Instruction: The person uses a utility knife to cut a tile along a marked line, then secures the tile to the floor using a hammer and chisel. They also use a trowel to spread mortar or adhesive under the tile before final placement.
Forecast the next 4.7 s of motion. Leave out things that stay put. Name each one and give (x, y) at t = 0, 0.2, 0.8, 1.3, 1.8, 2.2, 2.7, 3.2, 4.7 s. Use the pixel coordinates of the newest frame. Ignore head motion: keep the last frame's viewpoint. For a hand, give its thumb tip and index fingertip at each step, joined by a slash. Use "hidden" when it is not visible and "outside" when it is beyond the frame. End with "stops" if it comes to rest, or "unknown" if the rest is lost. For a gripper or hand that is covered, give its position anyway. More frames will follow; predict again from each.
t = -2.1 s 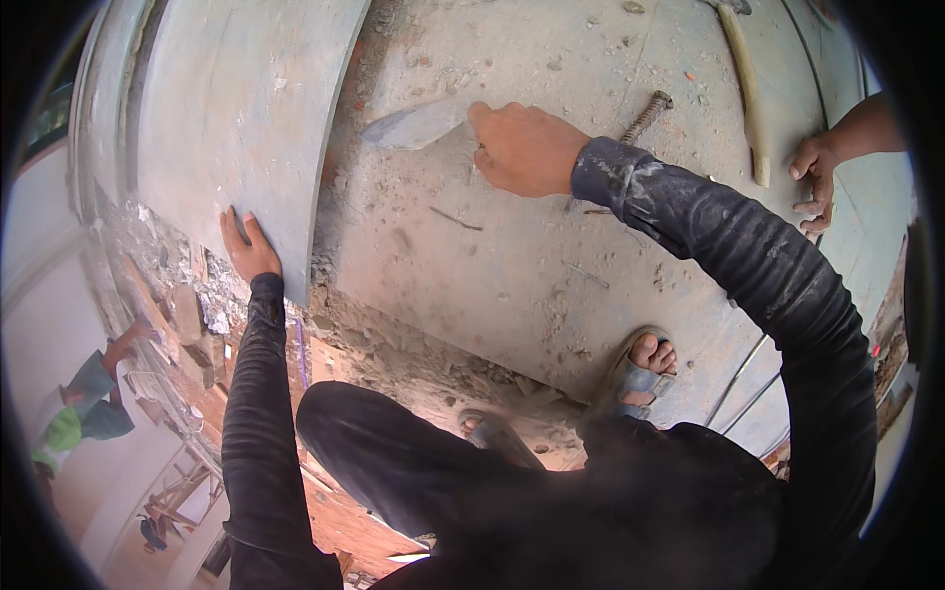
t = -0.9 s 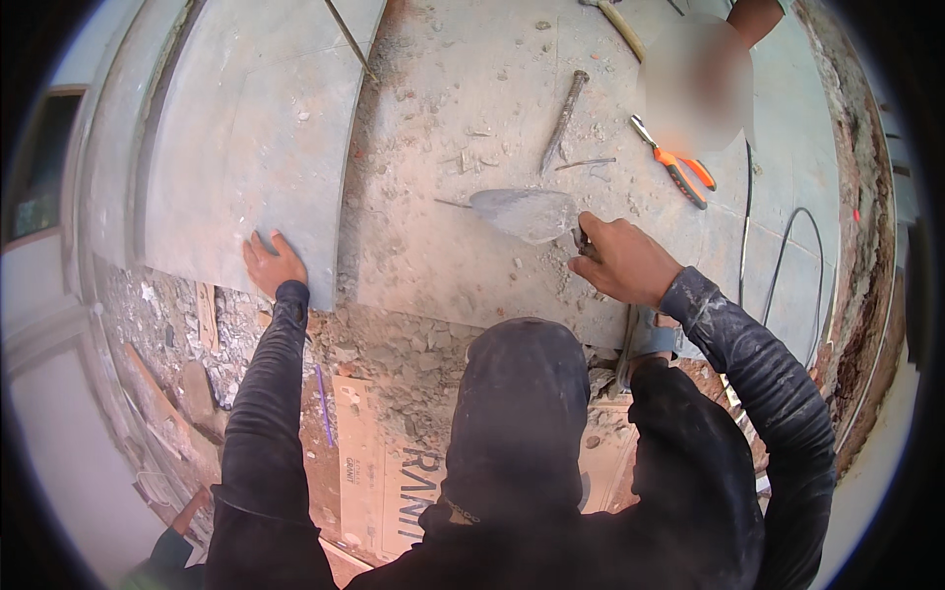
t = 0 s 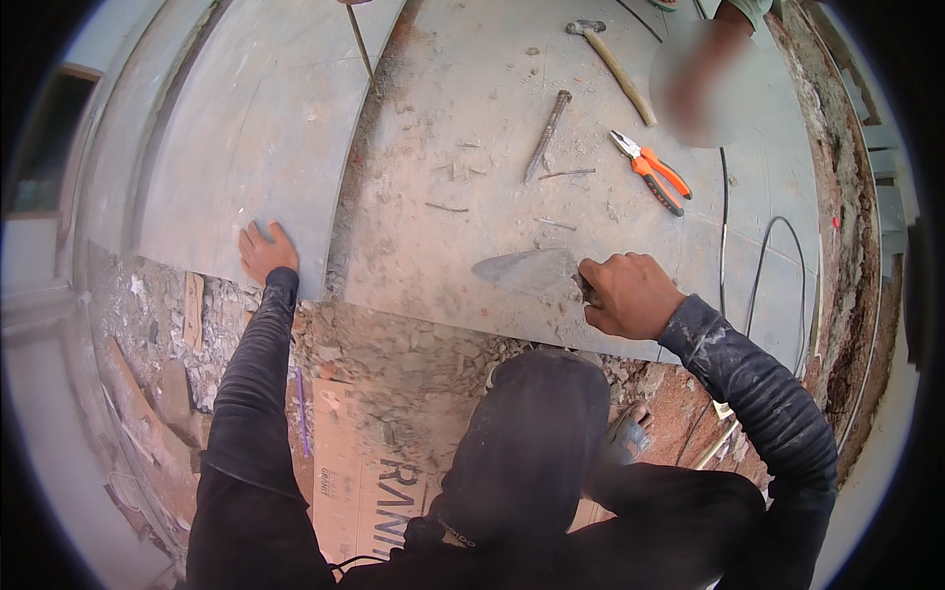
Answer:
pointed steel trowel with wooden handle: (552, 273) (533, 300) (540, 300) (547, 302) (555, 303) (557, 302) (569, 296) (580, 285) (573, 288)
left hand: (270, 223)/(247, 223) (264, 221)/(243, 222) (282, 242)/(249, 244) (311, 248)/(277, 259) (312, 247)/(280, 261) (318, 251)/(287, 264) (325, 248)/(298, 266) (322, 245)/(295, 259) (315, 248)/(285, 262)
right hand: (596, 309)/(602, 285) (572, 334)/(576, 312) (577, 323)/(578, 305) (586, 322)/(588, 306) (589, 325)/(593, 306) (592, 322)/(595, 304) (606, 308)/(610, 295) (610, 302)/(613, 290) (609, 301)/(611, 288)

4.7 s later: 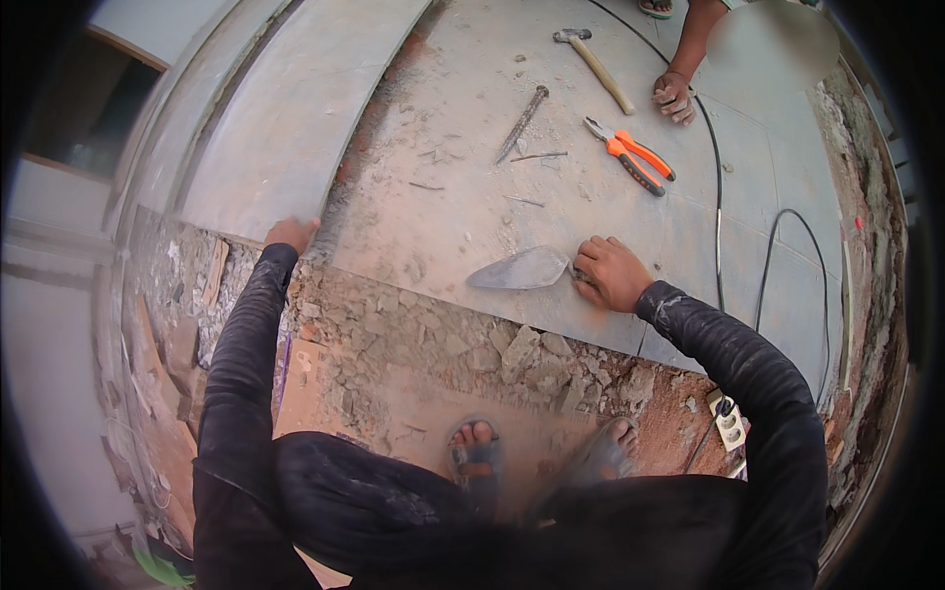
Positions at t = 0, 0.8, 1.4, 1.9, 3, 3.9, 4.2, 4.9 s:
pointed steel trowel with wooden handle: (543, 268) (542, 268) (487, 253) (383, 205) (356, 233) (353, 322) (407, 315) (460, 318)
left hand: (319, 219)/(294, 230) (310, 218)/(289, 224) (306, 239)/(284, 225) (313, 241)/(288, 232) (311, 242)/(289, 239) (307, 246)/(283, 233) stops
right hand: (583, 285)/(585, 271) (585, 283)/(585, 270) (526, 284)/(538, 270) (399, 235)/(408, 227) (369, 272)/(372, 270) (396, 338)/(404, 331) (452, 338)/(453, 323) (504, 344)/(505, 320)

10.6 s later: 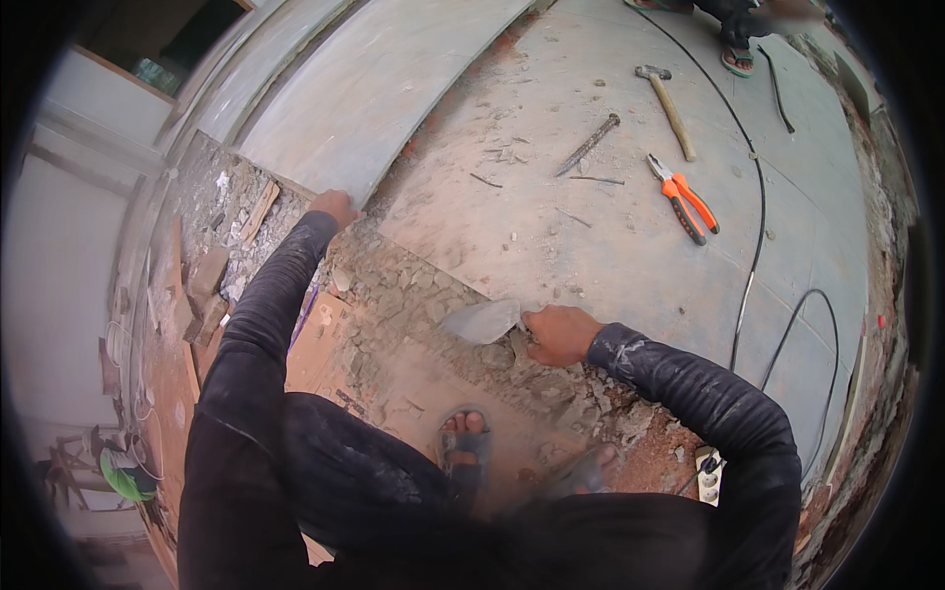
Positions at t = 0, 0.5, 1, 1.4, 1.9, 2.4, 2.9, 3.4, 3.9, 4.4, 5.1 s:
pointed steel trowel with wooden handle: (498, 320) (513, 332) (542, 357) (545, 353) (538, 350) (540, 352) (535, 339) (466, 206) (443, 233) (467, 138) (604, 153)
left hand: (358, 215)/(345, 208) (355, 242)/(345, 241) (370, 215)/(363, 225) (365, 220)/(355, 228) (364, 228)/(346, 223) (374, 257)/(369, 257) (405, 236)/(389, 222) (393, 303)/(375, 285) (351, 154)/(336, 147) (377, 156)/(358, 148) (374, 158)/(356, 150)
right hand: (533, 349)/(539, 331) (550, 363)/(559, 341) (581, 394)/(587, 370) (578, 393)/(588, 368) (569, 387)/(577, 364) (571, 386)/(585, 366) (574, 378)/(587, 355) (489, 229)/(509, 233) (478, 254)/(498, 259) (484, 159)/(498, 173) (650, 212)/(659, 197)

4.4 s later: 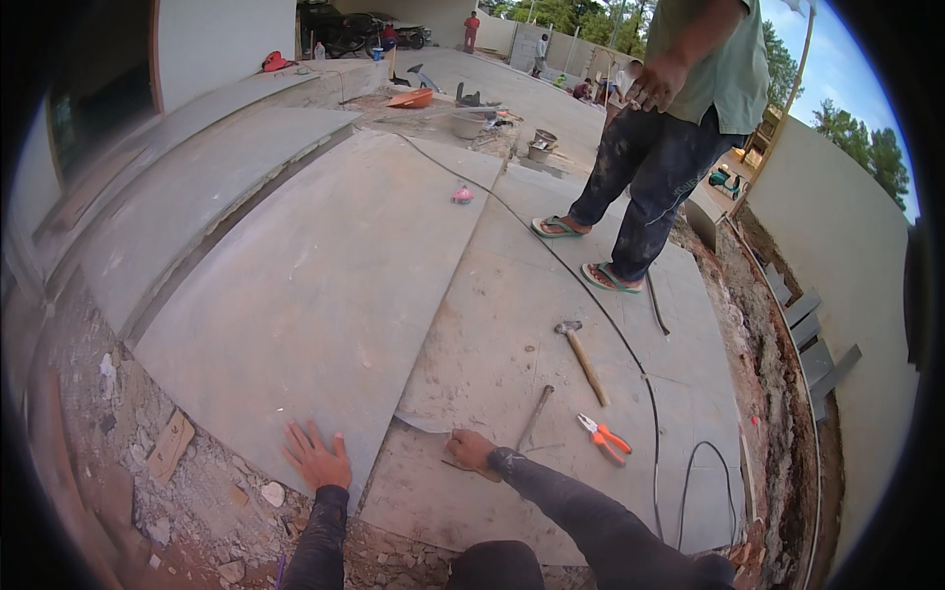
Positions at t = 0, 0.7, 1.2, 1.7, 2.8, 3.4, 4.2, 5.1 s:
pointed steel trowel with wooden handle: (436, 426) (581, 457) (537, 484) (534, 489) (649, 425) stops
left hand: (337, 437)/(309, 422) (334, 439)/(308, 424) (329, 443)/(303, 429) (325, 443)/(301, 428) (324, 443)/(298, 430) (324, 446)/(300, 429) (326, 428)/(314, 422) (532, 415)/(518, 417)
right hand: (449, 442)/(459, 451) (613, 483)/(613, 468) (550, 513)/(560, 498) (546, 516)/(558, 496) (640, 455)/(651, 451) (608, 457)/(627, 432) (575, 453)/(582, 434) (590, 457)/(599, 430)

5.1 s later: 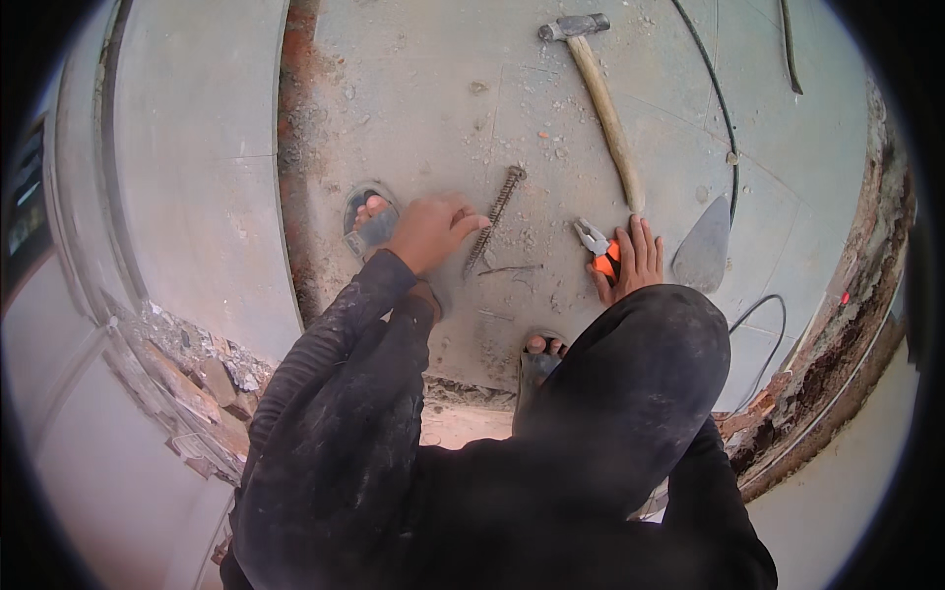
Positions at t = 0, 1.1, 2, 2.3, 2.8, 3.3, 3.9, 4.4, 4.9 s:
ribbed steel chisel: (495, 220) (396, 185) (241, 15) (250, 17) (253, 15) (217, 18) outside outside outside
hammer with wooden handle: (604, 106) (604, 106) (608, 93) (622, 39) outside outside outside outside hidden
left hand: (482, 224)/(463, 221) (421, 174)/(389, 203) outside outside outside (239, 11)/outside outside/(232, 14) outside outside
right hand: (598, 268)/(623, 230) (512, 305)/(509, 293) (635, 160)/(648, 142) (661, 94)/(679, 87) outside/(615, 18) outside outside outside unknown

